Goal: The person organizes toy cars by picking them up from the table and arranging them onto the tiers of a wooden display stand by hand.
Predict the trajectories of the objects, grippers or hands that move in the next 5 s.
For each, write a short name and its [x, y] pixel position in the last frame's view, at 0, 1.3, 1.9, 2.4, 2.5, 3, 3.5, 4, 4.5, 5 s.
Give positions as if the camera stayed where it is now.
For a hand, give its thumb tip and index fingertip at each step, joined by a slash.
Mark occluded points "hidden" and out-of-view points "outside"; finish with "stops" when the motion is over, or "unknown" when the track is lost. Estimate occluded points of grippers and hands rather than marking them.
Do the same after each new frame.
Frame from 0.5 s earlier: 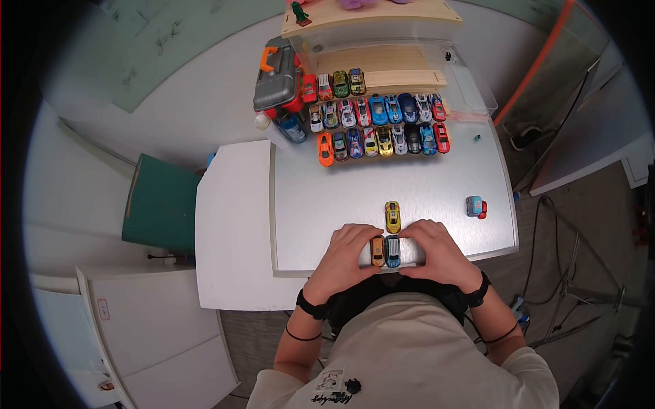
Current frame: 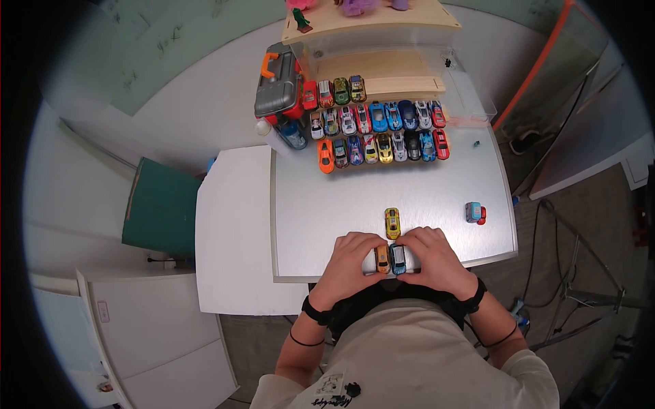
orange-yellow toy car: [383, 259] [375, 84] stops
blue and white toy van: [398, 259] [392, 83] stops
yellow toy sports car: [393, 223] [393, 223] [393, 223] [393, 223] [393, 223] [393, 223] [431, 115] [408, 83] stops
left hand: [382, 275]/[385, 244] [376, 96]/[374, 69] [376, 99]/[372, 69] [361, 197]/[357, 172] [357, 211]/[353, 190] [360, 233]/[358, 221] [359, 235]/[358, 225] [358, 235]/[358, 226] stops
right hand: [403, 276]/[399, 243] [396, 98]/[392, 69] [391, 101]/[388, 67] [414, 165]/[409, 134] [411, 205]/[406, 172] [396, 245]/[395, 202] [431, 139]/[431, 96] [412, 101]/[406, 70] [414, 100]/[409, 60] [481, 229]/[477, 191]

